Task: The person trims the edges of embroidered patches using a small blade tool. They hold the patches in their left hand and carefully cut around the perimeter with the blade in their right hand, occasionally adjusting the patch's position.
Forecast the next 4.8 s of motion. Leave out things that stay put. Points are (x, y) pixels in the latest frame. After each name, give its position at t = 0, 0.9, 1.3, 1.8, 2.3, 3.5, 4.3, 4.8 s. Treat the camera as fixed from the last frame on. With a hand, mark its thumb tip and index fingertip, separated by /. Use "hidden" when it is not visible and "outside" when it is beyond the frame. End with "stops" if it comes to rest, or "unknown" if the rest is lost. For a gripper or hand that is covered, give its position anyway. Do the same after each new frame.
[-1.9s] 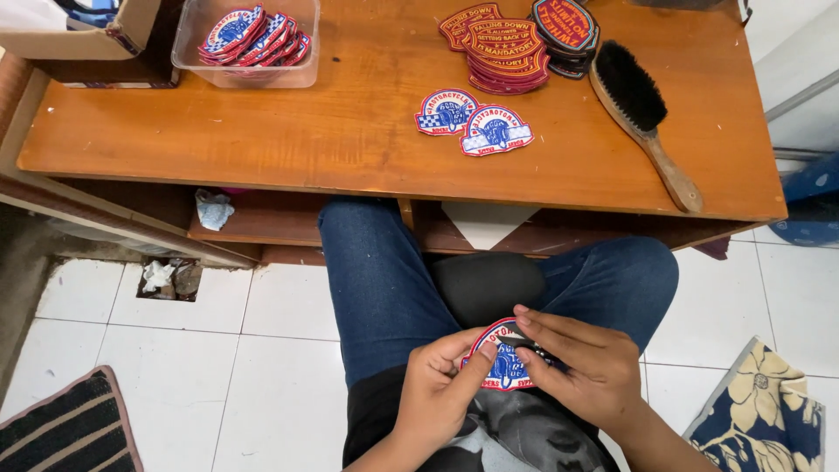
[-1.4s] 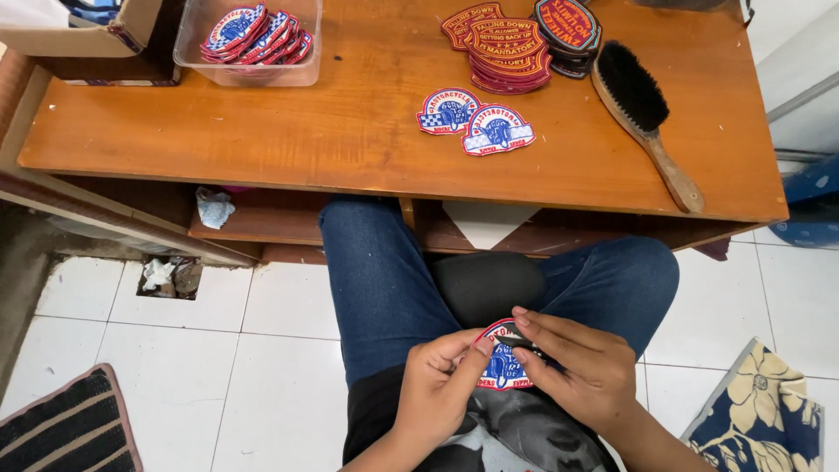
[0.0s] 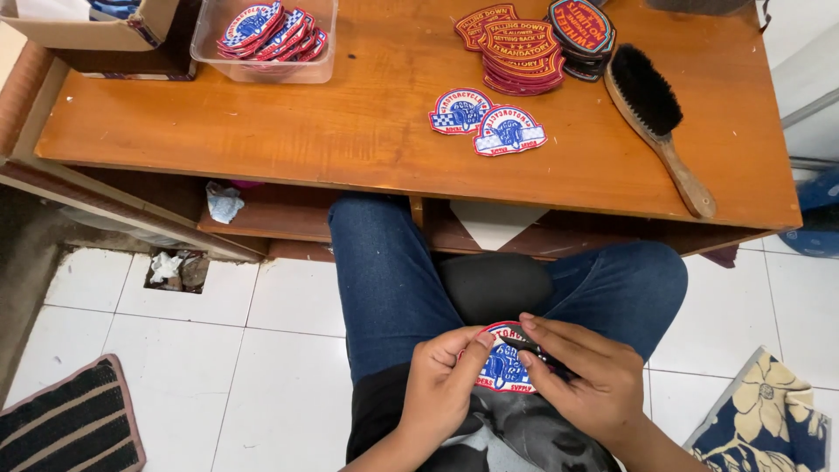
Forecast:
red, white and blue motorcycle patch: (505, 361) (504, 361) (503, 359) (501, 356) (501, 353) (500, 344) stops
small black thread snips: (535, 353) (532, 351) (527, 349) (517, 343) (534, 344) (516, 340) stops

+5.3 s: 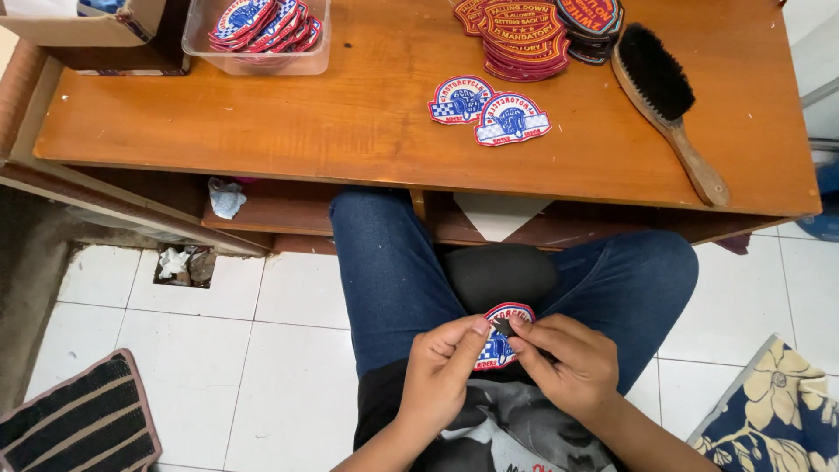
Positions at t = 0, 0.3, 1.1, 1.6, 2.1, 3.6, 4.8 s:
red, white and blue motorcycle patch: (501, 340) (500, 346) (498, 347) (497, 347) (498, 348) (510, 371) (509, 387)
small black thread snips: (515, 334) (524, 335) (525, 340) (524, 340) (529, 341) (529, 350) (533, 362)
left hand: (486, 324)/(507, 337) (484, 326)/(506, 339) (482, 325)/(504, 342) (483, 326)/(500, 351) (482, 325)/(501, 348) (501, 359)/(495, 361) (499, 348)/(506, 342)
right hand: (512, 339)/(515, 322) (515, 339)/(520, 319) (513, 340)/(519, 322) (513, 340)/(519, 322) (513, 340)/(524, 322) (541, 357)/(519, 339) (533, 372)/(528, 337)

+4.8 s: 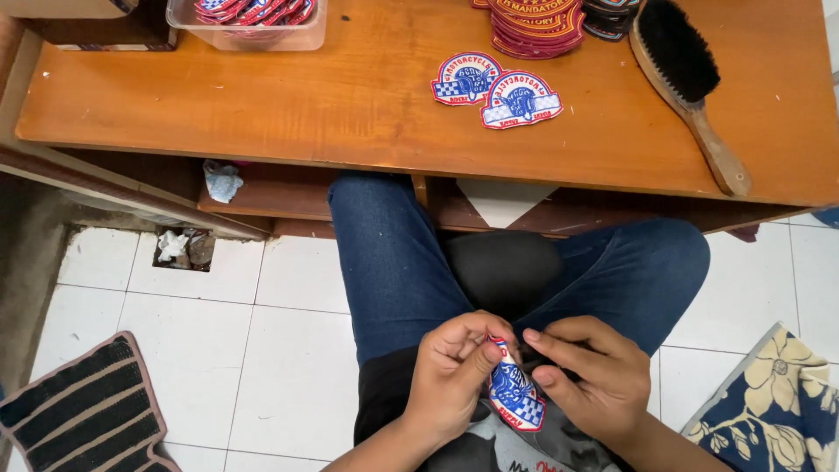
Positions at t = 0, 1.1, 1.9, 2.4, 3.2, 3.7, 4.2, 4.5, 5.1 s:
red, white and blue motorcycle patch: (513, 385) (516, 378) (513, 376) (514, 374) (519, 363) (506, 244) (516, 133) (520, 126) (531, 127)
small black thread snips: (537, 359) (522, 359) (521, 356) (520, 354) (543, 326) (556, 233) (552, 120) (555, 126) (583, 115)
left hand: (502, 345)/(510, 339) (504, 351)/(505, 351) (504, 346)/(503, 349) (505, 346)/(504, 347) (504, 343)/(512, 339) (484, 213)/(492, 221) (485, 134)/(488, 119) (485, 117)/(485, 103) (529, 102)/(519, 112)
right hand: (538, 370)/(533, 332) (522, 367)/(525, 345) (522, 366)/(527, 341) (520, 363)/(525, 341) (518, 343)/(514, 316) (521, 224)/(530, 219) (556, 121)/(551, 101) (565, 122)/(563, 107) (561, 101)/(567, 99)

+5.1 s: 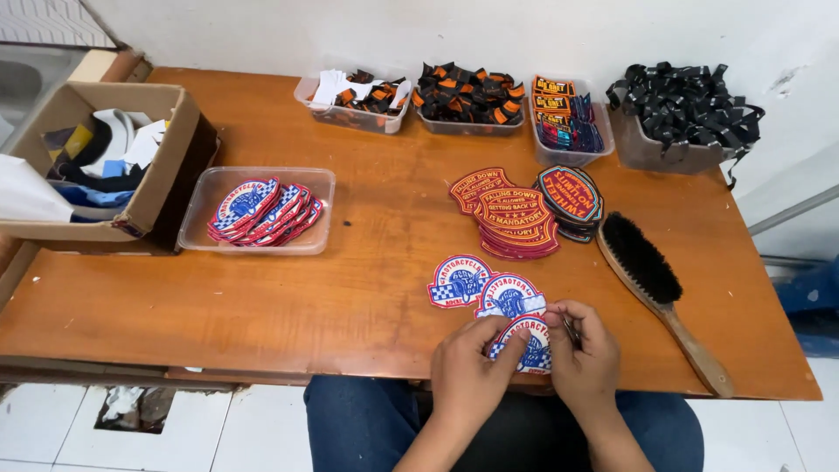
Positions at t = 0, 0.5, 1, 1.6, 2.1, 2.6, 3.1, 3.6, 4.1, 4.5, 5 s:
red, white and blue motorcycle patch: (526, 345) (520, 324) (514, 311) (509, 304) (507, 306) (507, 309) stops
small black thread snips: (572, 330) (564, 302) (588, 302) (534, 319) stops
left hand: (525, 332)/(514, 333) (511, 320)/(518, 309) (498, 311)/(512, 301) (498, 307)/(504, 306) (496, 309)/(508, 305) (499, 305)/(511, 310) (500, 307)/(511, 314) (495, 306)/(501, 328) (497, 305)/(505, 323) (498, 305)/(508, 319) (499, 306)/(511, 317)
right hand: (550, 317)/(554, 311) (542, 290)/(538, 285) (569, 300)/(575, 274) (517, 318)/(527, 295) (516, 317)/(520, 292) (515, 320)/(518, 295) stops

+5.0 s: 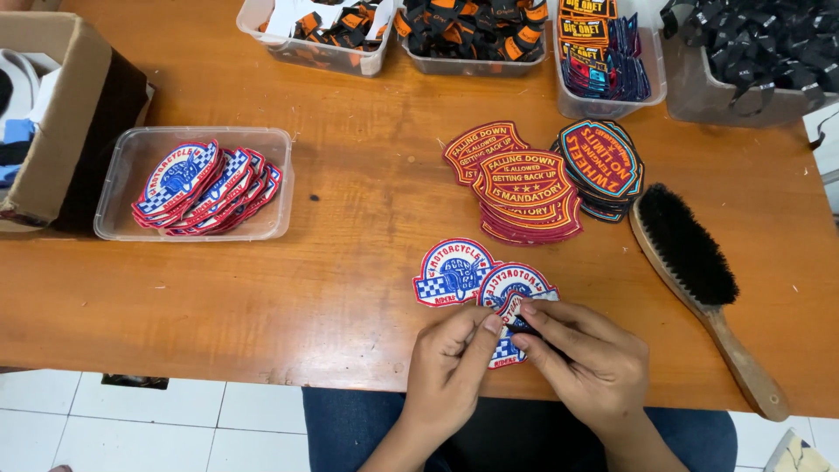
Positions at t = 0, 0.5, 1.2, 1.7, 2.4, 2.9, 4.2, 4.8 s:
red, white and blue motorcycle patch: (506, 332) (504, 331) (503, 336) (505, 334) (506, 336) (505, 334) (525, 331) (531, 327)
small black thread snips: (536, 337) (518, 331) (519, 335) (517, 329) (530, 338) (519, 340) (599, 328) (602, 323)
left hand: (496, 320)/(511, 333) (493, 321)/(503, 337) (494, 319)/(511, 341) (497, 320)/(516, 333) (494, 319)/(512, 342) (489, 319)/(508, 334) (519, 334)/(512, 322) (511, 340)/(505, 318)
right hand: (516, 339)/(524, 310) (515, 337)/(518, 314) (514, 344)/(516, 315) (518, 336)/(516, 316) (518, 340)/(521, 316) (517, 347)/(515, 333) (567, 313)/(580, 285) (561, 306)/(581, 271)

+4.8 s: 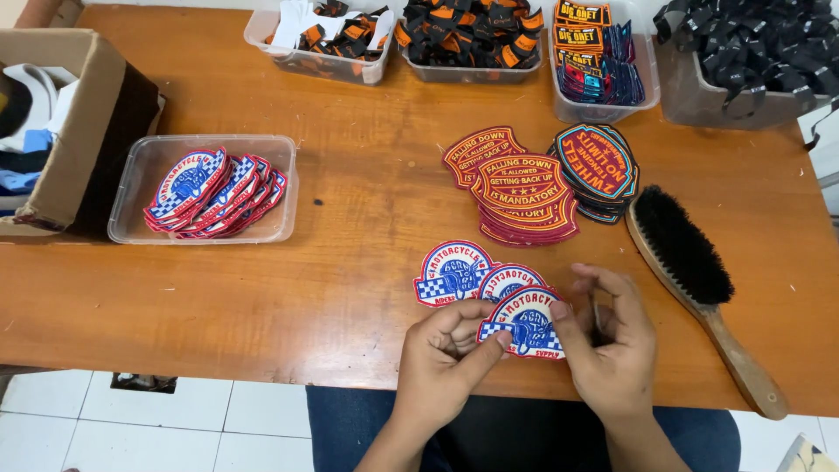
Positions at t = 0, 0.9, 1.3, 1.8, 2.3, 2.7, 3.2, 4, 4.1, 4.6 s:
red, white and blue motorcycle patch: (527, 325) (514, 305) (515, 305) (515, 303) (516, 309) (501, 310) (505, 311) (511, 316) stops
small black thread snips: (596, 321) (602, 322) (603, 322) (601, 323) (603, 340) (583, 342) (587, 332) stops
left hand: (507, 338)/(502, 316) (477, 317)/(476, 298) (479, 317)/(477, 302) (479, 317)/(479, 301) (479, 316)/(484, 288) (480, 318)/(468, 270) (484, 320)/(475, 276) (491, 324)/(485, 283) stops
right hand: (556, 304)/(576, 271) (574, 307)/(589, 278) (575, 306)/(590, 277) (567, 312)/(592, 277) (556, 319)/(567, 317) (555, 319)/(544, 320) (553, 314)/(558, 295) (565, 316)/(566, 299) (564, 316)/(565, 299) (551, 313)/(552, 303)

